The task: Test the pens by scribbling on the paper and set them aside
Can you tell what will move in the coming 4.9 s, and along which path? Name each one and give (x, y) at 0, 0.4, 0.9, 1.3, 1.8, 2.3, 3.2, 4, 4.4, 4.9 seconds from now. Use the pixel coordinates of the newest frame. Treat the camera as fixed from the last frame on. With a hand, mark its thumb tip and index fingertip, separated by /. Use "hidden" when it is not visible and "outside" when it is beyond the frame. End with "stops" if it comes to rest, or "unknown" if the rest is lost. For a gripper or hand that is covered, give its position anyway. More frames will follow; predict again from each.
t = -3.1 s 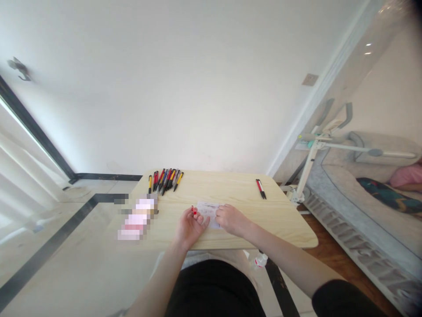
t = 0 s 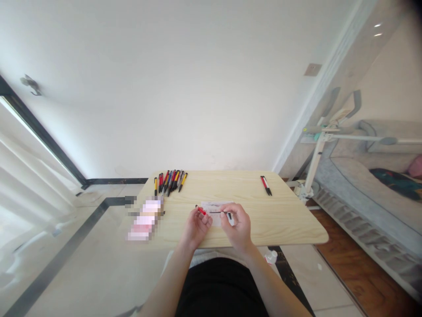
left hand: (201, 208)/(202, 209) (202, 208)/(204, 210) (204, 209)/(206, 211) (205, 210)/(207, 213) (205, 210)/(208, 212) (204, 210)/(206, 209) (208, 212)/(211, 214) stops
right hand: (223, 216)/(225, 213) (216, 221)/(215, 220) (215, 223)/(213, 223) (216, 222)/(214, 223) (215, 222)/(215, 222) (219, 217)/(220, 216) (219, 217)/(220, 216) (215, 218)/(216, 217) (236, 210)/(234, 210) (233, 207)/(232, 212)

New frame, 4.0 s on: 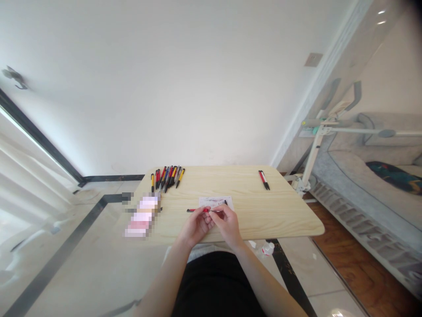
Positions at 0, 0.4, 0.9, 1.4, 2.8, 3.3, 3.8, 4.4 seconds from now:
right hand: (213, 214)/(213, 212) (233, 205)/(231, 205) (230, 202)/(229, 207) (230, 202)/(228, 202) (222, 209)/(223, 210) (221, 208)/(221, 209) (226, 204)/(227, 204) (228, 208)/(228, 208)

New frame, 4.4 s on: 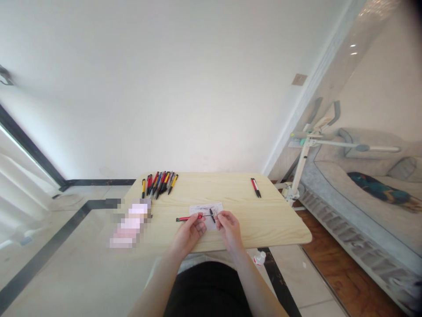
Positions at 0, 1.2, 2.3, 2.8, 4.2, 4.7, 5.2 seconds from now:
red pen barrel: (188, 218) (187, 218) (187, 218) (187, 218) (188, 218) (187, 217) (174, 213)
thin ink refill: (206, 215) (207, 216) (208, 216) (208, 216) (207, 217) (204, 214) (187, 206)
left hand: (198, 216)/(201, 214) (198, 216)/(201, 215) (198, 216)/(201, 215) (199, 216)/(202, 215) (199, 217)/(202, 216) (194, 214)/(195, 213) (180, 210)/(179, 209)
right hand: (220, 216)/(220, 215) (222, 215)/(222, 214) (220, 216)/(221, 215) (220, 216)/(220, 215) (214, 220)/(215, 218) (215, 219)/(214, 218) (205, 225)/(203, 228)

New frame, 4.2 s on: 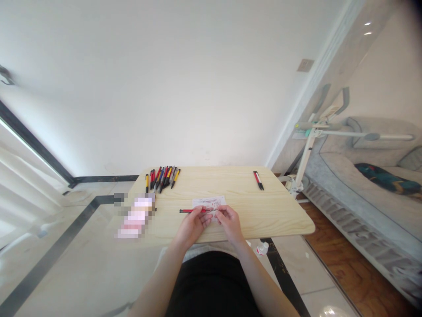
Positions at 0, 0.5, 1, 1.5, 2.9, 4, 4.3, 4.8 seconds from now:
red pen barrel: (191, 210) (190, 209) (177, 206) (175, 208) (188, 209) stops
thin ink refill: (210, 210) (206, 207) (189, 199) (189, 202) (205, 207) stops
black pen grip and tip section: (209, 214) (209, 214) (209, 214) (197, 216) (222, 206) stops
left hand: (202, 209)/(204, 208) (197, 207)/(198, 206) (182, 204)/(182, 202) (182, 205)/(182, 203) (197, 207)/(198, 206) stops
right hand: (217, 212)/(217, 211) (217, 212)/(216, 211) (208, 217)/(206, 220) (199, 219)/(200, 220) (228, 206)/(221, 205) (225, 209)/(223, 207) stops

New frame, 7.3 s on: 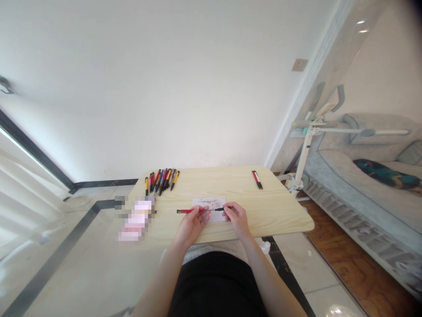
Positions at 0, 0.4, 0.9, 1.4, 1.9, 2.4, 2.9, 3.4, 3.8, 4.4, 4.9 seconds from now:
black pen grip and tip section: (220, 209) (218, 209) (214, 210) (210, 211) (215, 210) (213, 213) stops
left hand: (200, 209)/(200, 209) (200, 209)/(201, 209) (199, 208)/(202, 207) (200, 208)/(204, 208) (205, 211)/(209, 214) (205, 212)/(209, 219) (205, 213)/(207, 223) stops
right hand: (226, 208)/(225, 207) (223, 210)/(222, 208) (218, 213)/(217, 210) (213, 214)/(212, 210) (218, 212)/(218, 209) (218, 213)/(218, 212) stops

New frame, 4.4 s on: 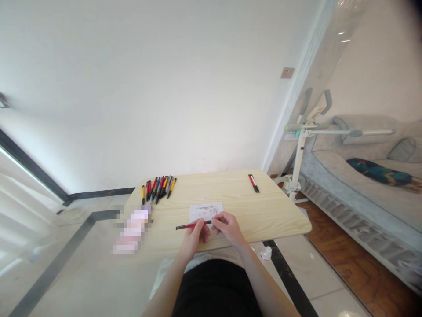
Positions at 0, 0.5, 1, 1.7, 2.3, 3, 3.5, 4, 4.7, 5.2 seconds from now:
left hand: (203, 220)/(207, 232) (203, 220)/(207, 232) (202, 219)/(206, 231) (202, 219)/(206, 230) (202, 220)/(206, 232) (201, 220)/(205, 231) (201, 219)/(205, 231) (202, 220)/(205, 231) (196, 218)/(199, 228) (196, 218)/(198, 228)
right hand: (214, 221)/(214, 221) (213, 222)/(213, 220) (214, 222)/(213, 218) (214, 218)/(213, 222) (215, 217)/(216, 226) (215, 220)/(214, 221) (216, 218)/(216, 225) (217, 216)/(217, 227) (220, 214)/(220, 225) (220, 214)/(220, 227)

